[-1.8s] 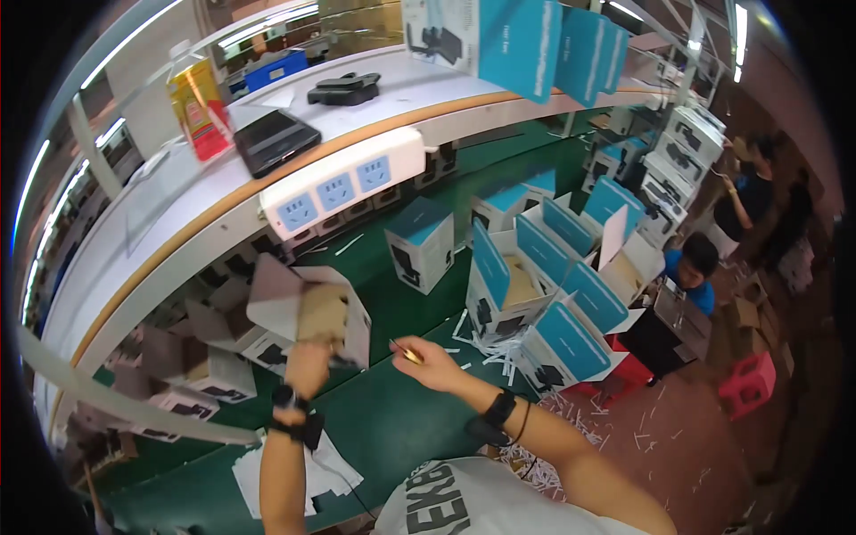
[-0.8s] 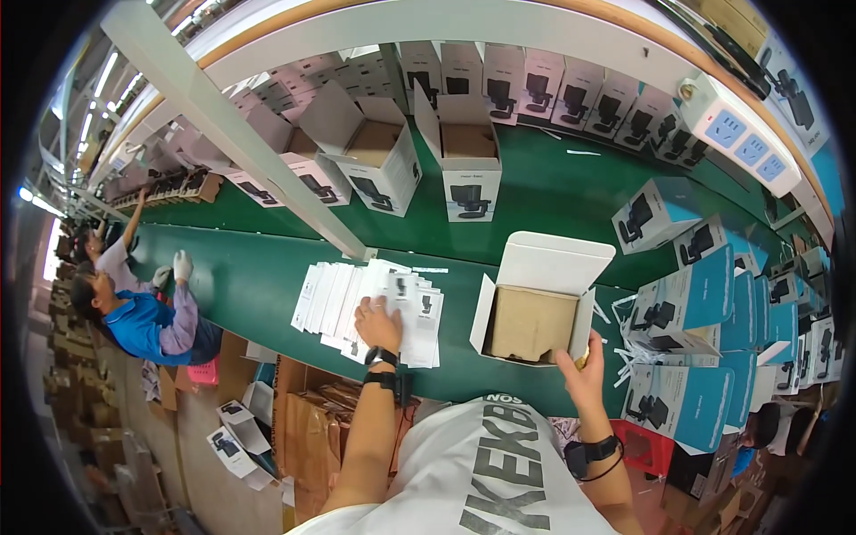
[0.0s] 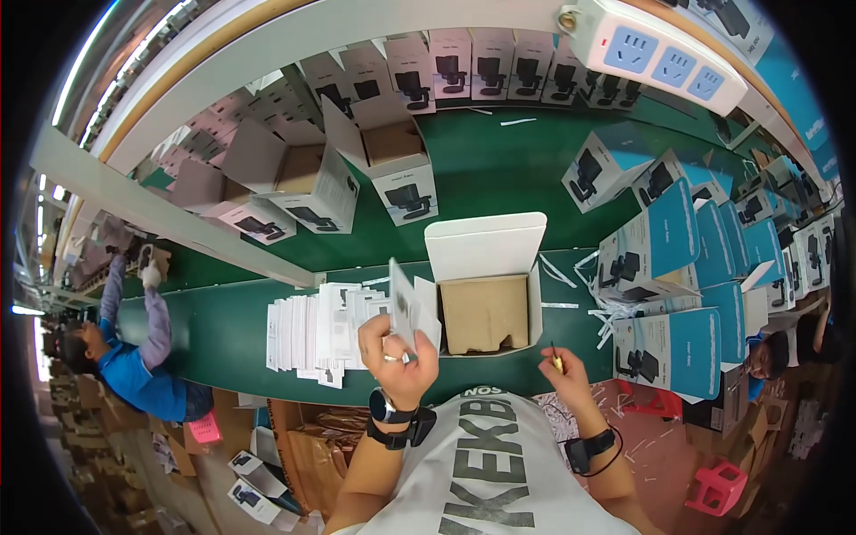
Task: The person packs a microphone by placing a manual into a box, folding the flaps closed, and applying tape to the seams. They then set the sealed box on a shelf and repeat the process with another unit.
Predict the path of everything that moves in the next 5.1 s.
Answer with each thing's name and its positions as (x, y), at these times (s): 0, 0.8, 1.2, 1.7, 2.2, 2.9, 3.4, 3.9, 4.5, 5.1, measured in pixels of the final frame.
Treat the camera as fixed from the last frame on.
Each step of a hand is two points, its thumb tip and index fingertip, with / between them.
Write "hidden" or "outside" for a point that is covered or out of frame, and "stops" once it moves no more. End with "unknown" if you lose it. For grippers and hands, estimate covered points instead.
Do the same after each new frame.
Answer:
yellow utility knife: (556, 360) (561, 354) (560, 347) (559, 337) (555, 316) (549, 285) (538, 324) (537, 307) (441, 303) (435, 308)
white box with teal lid: (484, 313) (484, 313) (490, 317) (488, 315) (480, 309) (483, 312) (480, 314) (472, 312) (459, 319) (464, 320)
left hand: (416, 333)/(411, 337) (441, 349)/(410, 323) (468, 337)/(446, 302) (468, 339)/(431, 293) (513, 349)/(504, 300) (512, 357)/(504, 312) (505, 361)/(500, 316) (494, 357)/(494, 313) (489, 367)/(480, 333) (487, 366)/(480, 340)
right hand: (539, 368)/(540, 357) (544, 357)/(545, 346) (512, 336)/(537, 302) (544, 338)/(546, 308) (529, 310)/(531, 299) (536, 285)/(541, 282) (527, 327)/(533, 316) (526, 312)/(527, 294) (440, 305)/(441, 298) (435, 321)/(433, 300)

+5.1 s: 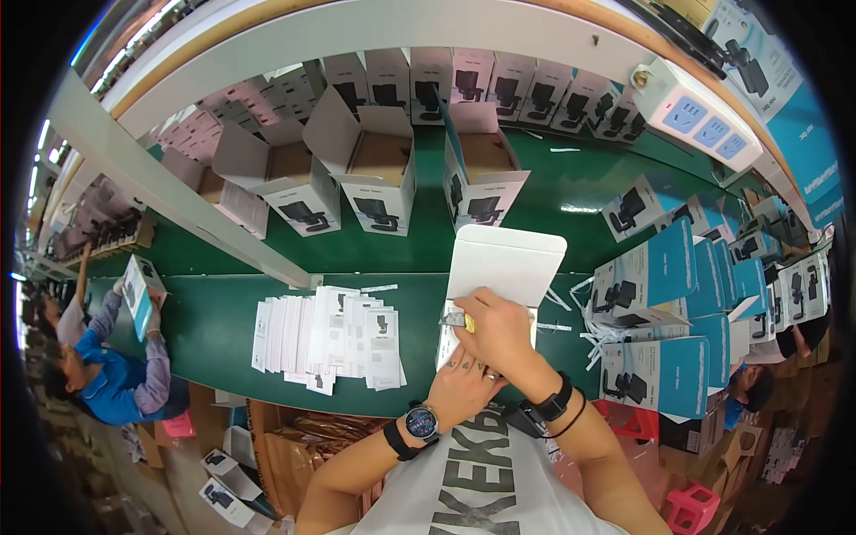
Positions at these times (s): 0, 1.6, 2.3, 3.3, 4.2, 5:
yellow utility knife: (463, 321) (481, 356) (483, 369) (555, 392) hidden (611, 382)
white box with teal lid: (487, 334) (492, 356) (489, 359) (505, 340) (587, 277) (627, 223)
white box with teal lid: (484, 175) (484, 175) (484, 175) (484, 175) (484, 175) (590, 211)
left hand: (504, 382)/(500, 355) (494, 393)/(490, 359) (492, 399)/(488, 364) (489, 378)/(501, 343) (604, 301)/(607, 250) (546, 240)/(555, 236)
right hand: (461, 334)/(461, 313) (466, 367)/(467, 356) (475, 387)/(471, 373) (548, 382)/(553, 361) (617, 365)/(618, 356) (598, 377)/(602, 366)

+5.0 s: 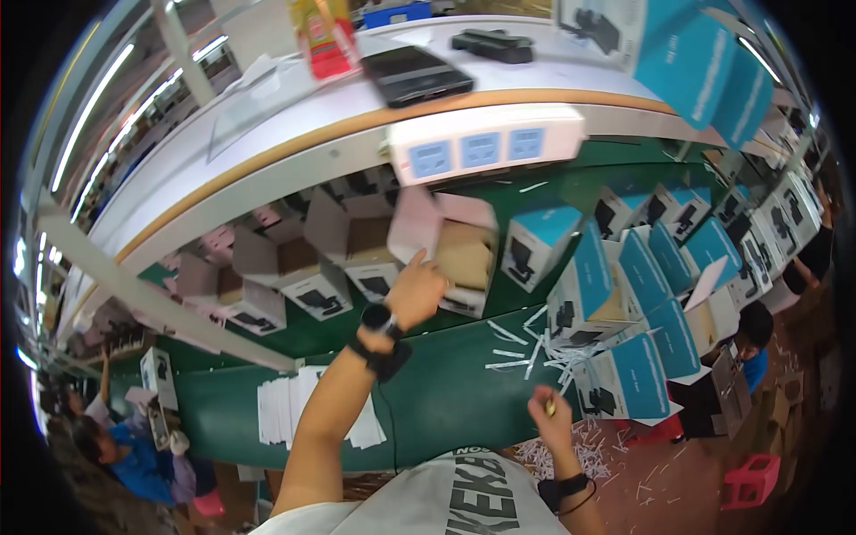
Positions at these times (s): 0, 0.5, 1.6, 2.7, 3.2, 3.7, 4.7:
yellow utility knife: (550, 405) hidden (483, 407) (446, 380) (449, 357) (458, 378) (350, 381)
white box with teal lid: (459, 262) (458, 392) (383, 389) (394, 384) (392, 384) (386, 382) (384, 391)
white paper manual: hidden (308, 403) (335, 393) hidden hidden hidden hidden
left hand: (433, 298)/(443, 292) (325, 410)/(314, 411) (338, 418)/(328, 404) (426, 417)/(410, 380) (426, 417)/(408, 384) (419, 415)/(401, 383) (399, 431)/(398, 411)
right hand: (532, 404)/(538, 392) (462, 405)/(475, 386) (466, 415)/(467, 405) (439, 374)/(443, 368) (431, 365)/(445, 352) (442, 386)/(448, 384) (346, 384)/(345, 377)

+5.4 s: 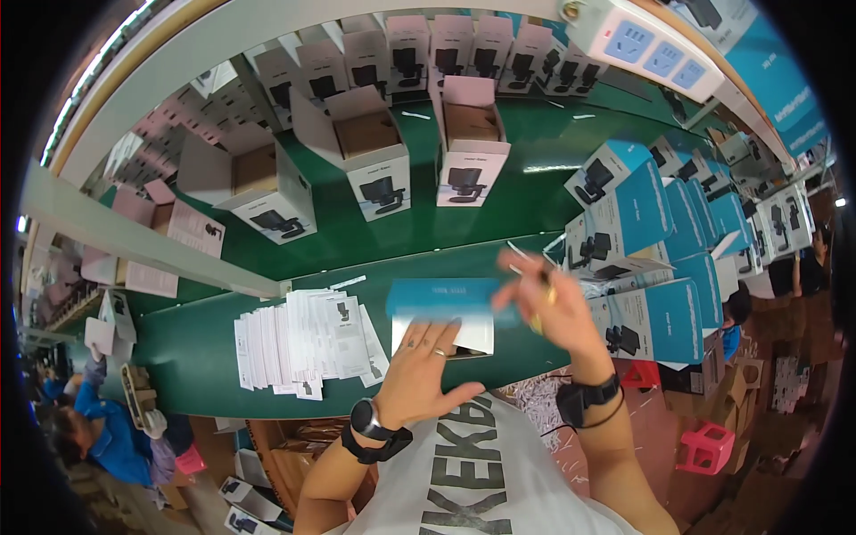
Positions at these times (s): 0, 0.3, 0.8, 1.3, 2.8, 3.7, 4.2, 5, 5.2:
yellow utility knife: (540, 305) (456, 346) (432, 369) (612, 303) hidden hidden (490, 297) (544, 300) (534, 326)
white box with teal lid: (443, 324) (441, 338) (426, 352) (437, 347) (481, 295) (337, 195) (335, 201) (381, 188) (381, 188)
white box with teal lid: (469, 148) (469, 148) (469, 148) (469, 148) (469, 148) (518, 140) (470, 272) (475, 290) (478, 302)
white paper manual: hidden hidden hidden hidden hidden hidden hidden (291, 315) (336, 366)
left hand: (464, 374)/(465, 326) (446, 373)/(441, 350) (434, 387)/(431, 364) (435, 372)/(413, 335) (470, 342)/(474, 272) (352, 203)/(337, 152) (358, 213)/(354, 176) (315, 327)/(288, 309) (350, 381)/(262, 302)
right hand: (532, 274)/(519, 245) (442, 357)/(430, 335) (420, 382)/(411, 372) (588, 304)/(595, 291) (496, 344)/(492, 329) (556, 165)/(557, 157) (463, 288)/(462, 282) (520, 301)/(529, 281) (504, 323)/(521, 299)

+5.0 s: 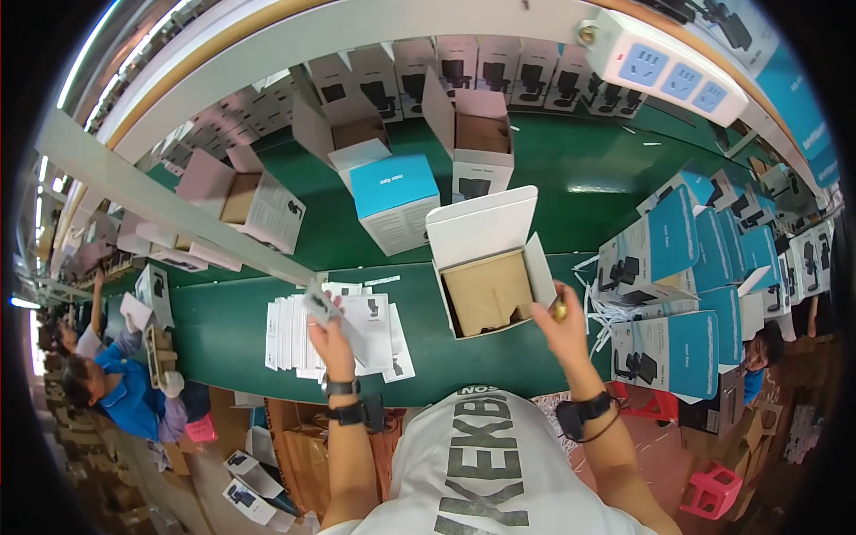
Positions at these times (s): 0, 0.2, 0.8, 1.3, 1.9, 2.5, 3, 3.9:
yellow utility knife: (559, 309) (548, 333) (563, 337) (555, 303) (565, 286) (587, 304) (472, 273) (494, 298)
white paper manual: (321, 304) (349, 343) hidden hidden hidden hidden hidden hidden
left hand: (341, 317)/(318, 299) (359, 356)/(292, 283) (451, 313)/(455, 264) (502, 326)/(479, 270) unknown
right hand: (536, 308)/(547, 289) (519, 328)/(538, 306) (550, 338)/(547, 323) (537, 298)/(545, 282) (557, 281)/(559, 274) (574, 303)/(579, 290) (465, 274)/(466, 265) (485, 303)/(491, 288)

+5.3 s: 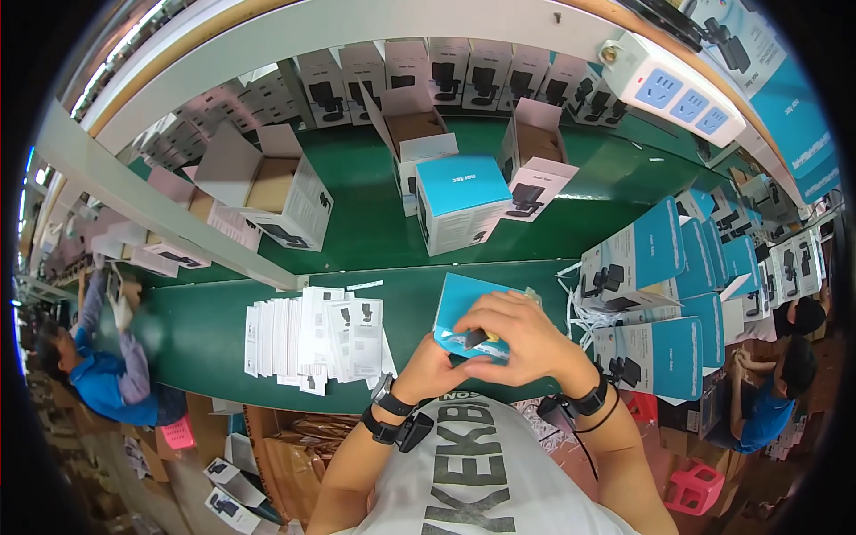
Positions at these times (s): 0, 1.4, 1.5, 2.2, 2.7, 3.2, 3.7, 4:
yellow utility knife: (481, 336) hidden hidden (593, 242) (635, 206) (499, 323) (561, 366) (536, 400)
white box with teal lid: (484, 324) (484, 297) (486, 300) (434, 242) (391, 206) (399, 205) stops
white box with teal lid: (535, 166) (535, 166) (535, 166) (535, 166) (569, 167) (502, 293) (489, 317) (489, 317)
left hand: (483, 368)/(483, 338) (513, 339)/(527, 295) (513, 343)/(527, 299) (458, 273)/(459, 207) (404, 218)/(391, 159) (377, 304)/(358, 294) (368, 340)/(350, 338) (341, 336)/(329, 333)
right hand: (473, 350)/(474, 339) (517, 344)/(523, 323) (518, 347)/(523, 327) (588, 235)/(591, 214) (588, 194)/(585, 181) (476, 319)/(478, 310) (559, 342)/(565, 328) (531, 383)/(530, 374)

